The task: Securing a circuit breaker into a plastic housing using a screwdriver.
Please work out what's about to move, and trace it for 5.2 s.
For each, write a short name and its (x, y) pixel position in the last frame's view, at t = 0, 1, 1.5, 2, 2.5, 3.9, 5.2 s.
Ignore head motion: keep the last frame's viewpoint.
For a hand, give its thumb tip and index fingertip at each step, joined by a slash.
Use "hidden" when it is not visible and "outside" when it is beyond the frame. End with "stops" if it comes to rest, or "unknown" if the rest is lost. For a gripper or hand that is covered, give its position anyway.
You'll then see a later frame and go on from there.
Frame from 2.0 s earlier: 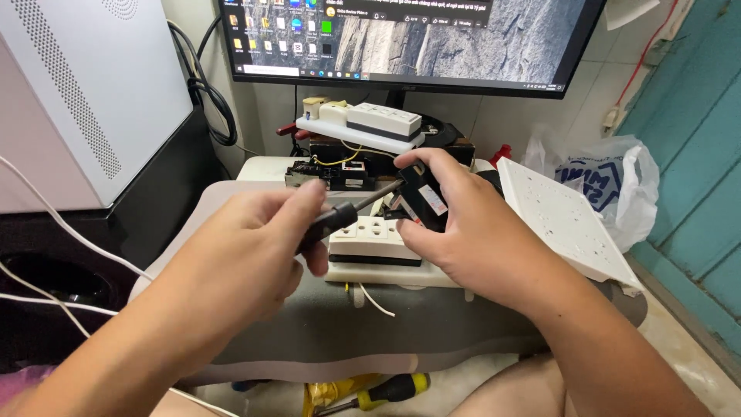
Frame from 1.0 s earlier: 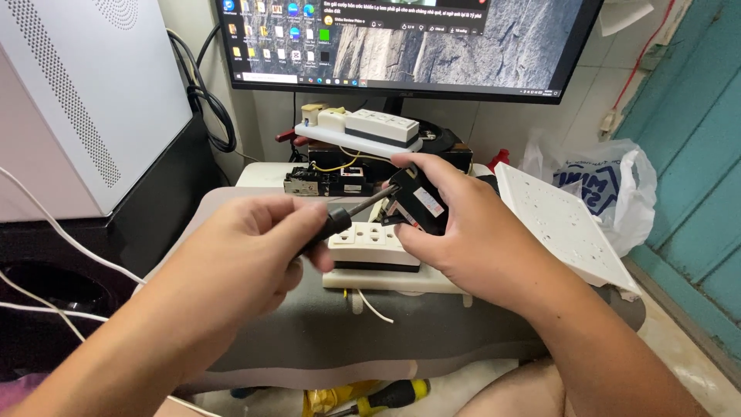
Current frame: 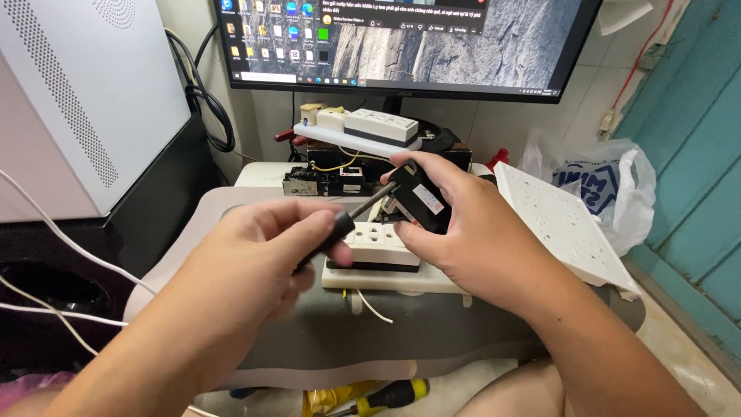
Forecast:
black-handled screwdriver: (342, 222) (345, 218) (341, 218) (354, 215) (355, 210) (249, 147) (198, 197)
black circuit breaker: (418, 197) (419, 200) (420, 202) (423, 209) (438, 187) (279, 160) (247, 192)
left hand: (334, 211)/(354, 225) (340, 208)/(344, 227) (331, 211)/(347, 211) (349, 216)/(363, 204) (349, 194)/(366, 219) (299, 173)/(275, 166) (198, 204)/(223, 200)
right hand: (401, 225)/(388, 166) (406, 229)/(390, 169) (405, 232)/(389, 172) (416, 169)/(395, 175) (405, 178)/(396, 154) (363, 209)/(376, 175) (292, 228)/(288, 219)

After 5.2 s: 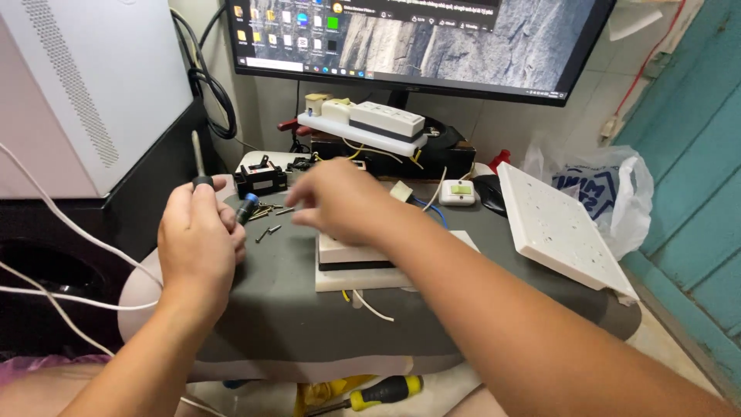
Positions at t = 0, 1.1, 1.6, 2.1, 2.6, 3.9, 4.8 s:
black-handled screwdriver: (203, 182) (276, 205) (280, 208) (304, 141) (344, 164) (354, 176) (350, 178)
left hand: (203, 189)/(228, 187) (263, 225)/(285, 196) (262, 223)/(285, 194) (291, 135)/(299, 133) (352, 129)/(345, 84) (357, 120)/(380, 102) (355, 122)/(371, 101)
right hand: (297, 219)/(292, 209) (370, 217)/(364, 203) (346, 236)/(337, 220) (342, 262)/(343, 224) (343, 260)/(351, 220) stops

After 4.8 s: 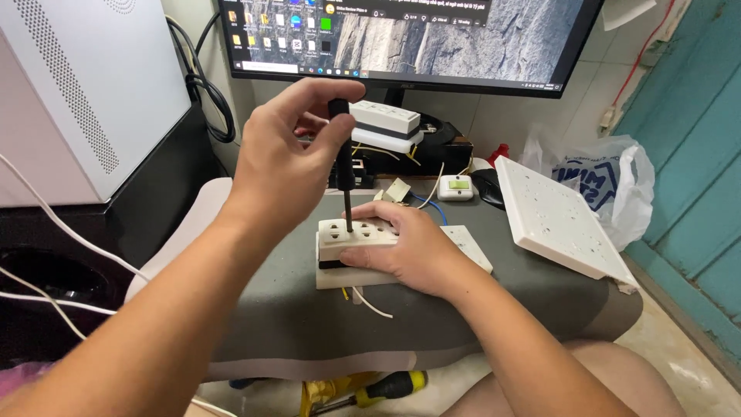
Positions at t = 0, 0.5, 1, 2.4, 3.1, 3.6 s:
black-handled screwdriver: (345, 174) (345, 175) (350, 176) (354, 174) (351, 175) (277, 145)
white socket block on plastic board: (369, 249) (369, 249) (369, 249) (369, 249) (369, 249) (364, 234)
left hand: (347, 118)/(363, 97) (355, 107)/(364, 111) (362, 144)/(387, 151) (382, 132)/(389, 132) (357, 152)/(386, 125) (260, 65)/(263, 53)
right hand: (341, 257)/(348, 220) (341, 256)/(344, 220) (354, 266)/(353, 215) (366, 262)/(361, 214) (365, 262)/(360, 216) (344, 214)/(326, 197)

